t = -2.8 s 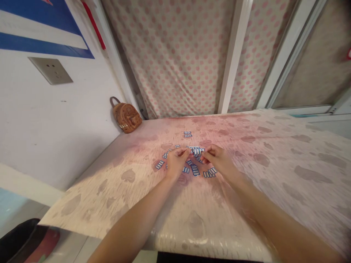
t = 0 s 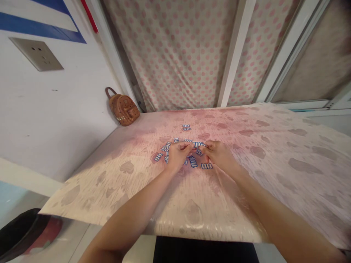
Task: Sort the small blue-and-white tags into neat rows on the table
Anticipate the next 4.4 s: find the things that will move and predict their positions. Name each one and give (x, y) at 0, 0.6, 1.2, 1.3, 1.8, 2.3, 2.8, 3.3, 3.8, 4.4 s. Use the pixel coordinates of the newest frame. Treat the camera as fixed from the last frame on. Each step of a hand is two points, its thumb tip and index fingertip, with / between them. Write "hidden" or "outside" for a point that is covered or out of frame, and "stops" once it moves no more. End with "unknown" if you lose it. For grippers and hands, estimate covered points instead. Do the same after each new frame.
small stack of blue-and-white tags: (198, 145) (198, 145) (190, 141) (191, 141) (196, 146) (198, 148) (198, 148) (187, 139) (188, 139) (192, 142)
blue-and-white striped tag: (207, 166) (207, 166) (205, 165) (206, 165) (203, 149) hidden hidden hidden hidden hidden
blue-and-white striped tag: hidden hidden hidden hidden (200, 153) (200, 153) (200, 153) (200, 153) (202, 148) (199, 141)
left hand: (195, 144)/(196, 147) (195, 144)/(195, 146) (187, 141)/(188, 143) (187, 141)/(189, 143) (192, 144)/(193, 146) (198, 146)/(198, 148) (198, 146)/(198, 148) (184, 139)/(185, 140) (185, 140)/(185, 141) (189, 142)/(191, 143)
right hand: (201, 148)/(207, 156) (200, 148)/(207, 156) (210, 166)/(207, 165) (210, 166)/(206, 165) (205, 147)/(203, 148) (205, 147)/(205, 150) (204, 146)/(203, 146) (203, 149)/(203, 146) (203, 148)/(201, 145) (201, 142)/(203, 143)

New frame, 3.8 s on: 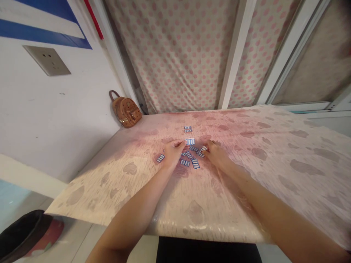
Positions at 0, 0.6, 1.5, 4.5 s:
small stack of blue-and-white tags: (190, 141) (194, 144) (197, 144) (182, 136)
blue-and-white striped tag: (203, 150) (202, 143) (200, 143) hidden
left hand: (187, 142)/(188, 143) (191, 143)/(193, 145) (195, 144)/(195, 146) (178, 136)/(180, 138)
right hand: (205, 150)/(203, 147) (203, 143)/(205, 145) (200, 144)/(204, 146) unknown

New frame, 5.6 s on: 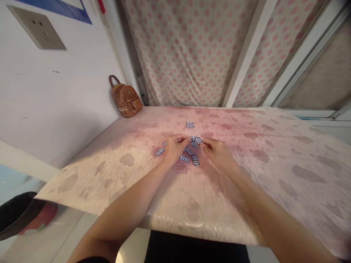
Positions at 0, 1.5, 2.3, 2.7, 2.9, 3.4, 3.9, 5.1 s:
small stack of blue-and-white tags: (194, 139) (200, 145) (200, 143) (199, 142) (198, 141) (199, 144) (198, 148) (191, 130)
left hand: (190, 138)/(192, 140) (199, 144)/(199, 146) (197, 142)/(196, 143) (196, 141)/(196, 142) (195, 141)/(195, 141) (195, 143)/(196, 141) (194, 148)/(198, 148) (189, 130)/(186, 129)
right hand: (203, 144)/(204, 152) (204, 147)/(206, 153) (203, 146)/(197, 141) (199, 146)/(194, 140) (200, 146)/(196, 138) (205, 144)/(203, 147) (204, 150)/(203, 154) (223, 147)/(220, 151)

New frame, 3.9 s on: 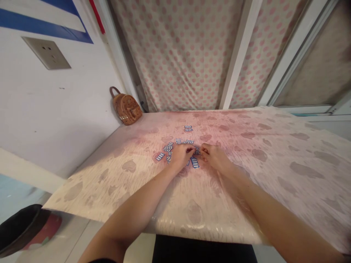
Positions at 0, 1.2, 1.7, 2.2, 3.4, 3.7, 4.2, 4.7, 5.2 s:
small stack of blue-and-white tags: (197, 150) (190, 133) stops
blue-and-white striped tag: hidden hidden hidden hidden (205, 149) (205, 149) (205, 149) (205, 149) (208, 141)
blue-and-white striped tag: hidden (196, 146) (196, 146) (196, 146) (214, 161) stops
left hand: (194, 150)/(198, 150) (188, 134)/(185, 133) unknown
right hand: (203, 152)/(202, 156) (221, 148)/(218, 152) (220, 149)/(218, 153) (221, 148)/(219, 153) (212, 156)/(214, 156) (211, 158)/(211, 156) (207, 151)/(205, 153) (211, 148)/(209, 145) (212, 143)/(207, 144)

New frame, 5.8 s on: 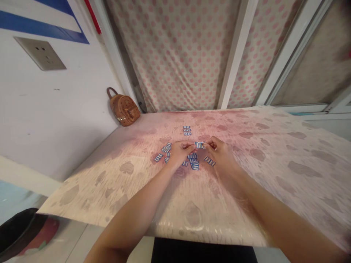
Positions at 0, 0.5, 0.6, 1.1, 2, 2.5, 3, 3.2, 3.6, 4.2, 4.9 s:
blue-and-white striped tag: (198, 145) (199, 146) (202, 152) stops
blue-and-white striped tag: (202, 145) (206, 140) (209, 138) (210, 137) (209, 137) (199, 147) (200, 146) stops
left hand: (197, 146)/(198, 147) (196, 147)/(198, 149) (196, 147)/(197, 147) (191, 157)/(188, 156) (192, 154)/(191, 151) (196, 148)/(195, 149) (197, 144)/(197, 148) (197, 144)/(198, 147) (199, 146)/(199, 147) (199, 146)/(199, 147) (197, 143)/(197, 146)
right hand: (205, 144)/(207, 148) (210, 142)/(212, 144) (213, 140)/(214, 143) (215, 139)/(216, 142) (214, 139)/(215, 142) (202, 147)/(203, 150) (205, 146)/(206, 150) (205, 146)/(206, 150) (204, 146)/(205, 150) (203, 146)/(205, 145) (201, 149)/(199, 140)

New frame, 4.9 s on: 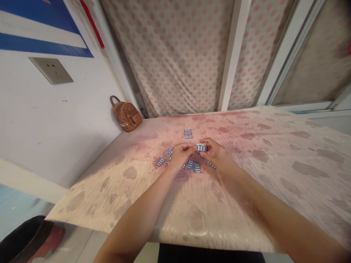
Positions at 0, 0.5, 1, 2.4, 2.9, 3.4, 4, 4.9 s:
blue-and-white striped tag: (201, 148) (201, 147) (189, 141) (197, 147) (199, 150) (200, 152) (201, 148) (191, 143)
blue-and-white striped tag: (197, 168) (197, 168) (194, 165) (201, 153) (202, 153) hidden hidden hidden
left hand: (198, 147)/(198, 149) (197, 147)/(197, 149) (186, 141)/(186, 142) (194, 146)/(194, 148) (198, 149)/(198, 151) (199, 150)/(199, 153) (198, 147)/(197, 151) (188, 142)/(188, 144)
right hand: (202, 152)/(200, 143) (203, 151)/(200, 147) (193, 169)/(188, 161) (204, 149)/(201, 149) (205, 150)/(204, 152) (204, 149)/(203, 154) (202, 150)/(197, 146) (199, 170)/(202, 166)

